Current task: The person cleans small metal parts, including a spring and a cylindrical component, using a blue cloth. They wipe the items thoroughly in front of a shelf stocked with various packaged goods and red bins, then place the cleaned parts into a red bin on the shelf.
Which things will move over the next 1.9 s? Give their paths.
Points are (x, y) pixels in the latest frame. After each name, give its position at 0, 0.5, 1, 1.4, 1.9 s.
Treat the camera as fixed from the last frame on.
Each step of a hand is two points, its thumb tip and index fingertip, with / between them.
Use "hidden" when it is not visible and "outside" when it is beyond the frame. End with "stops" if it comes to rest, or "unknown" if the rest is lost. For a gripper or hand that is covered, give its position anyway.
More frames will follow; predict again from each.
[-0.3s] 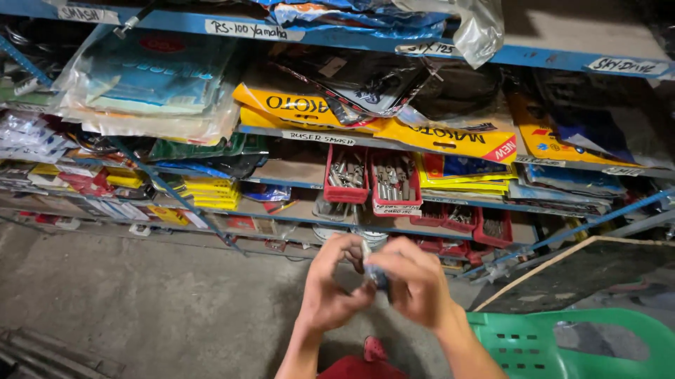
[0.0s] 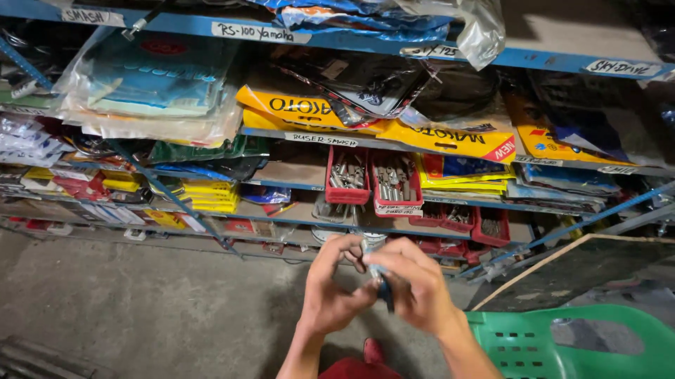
blue cloth: (383, 286) (367, 286) (380, 293) (397, 286) (393, 286)
small cylindrical metal part: (371, 263) (357, 265) (369, 266) (388, 265) (377, 263)
left hand: (375, 284)/(365, 241) (356, 288)/(354, 245) (368, 288)/(367, 249) (386, 288)/(383, 244) (379, 280)/(371, 241)
right hand: (384, 273)/(368, 261) (370, 269)/(350, 255) (379, 273)/(365, 260) (396, 265)/(382, 253) (402, 274)/(375, 262)

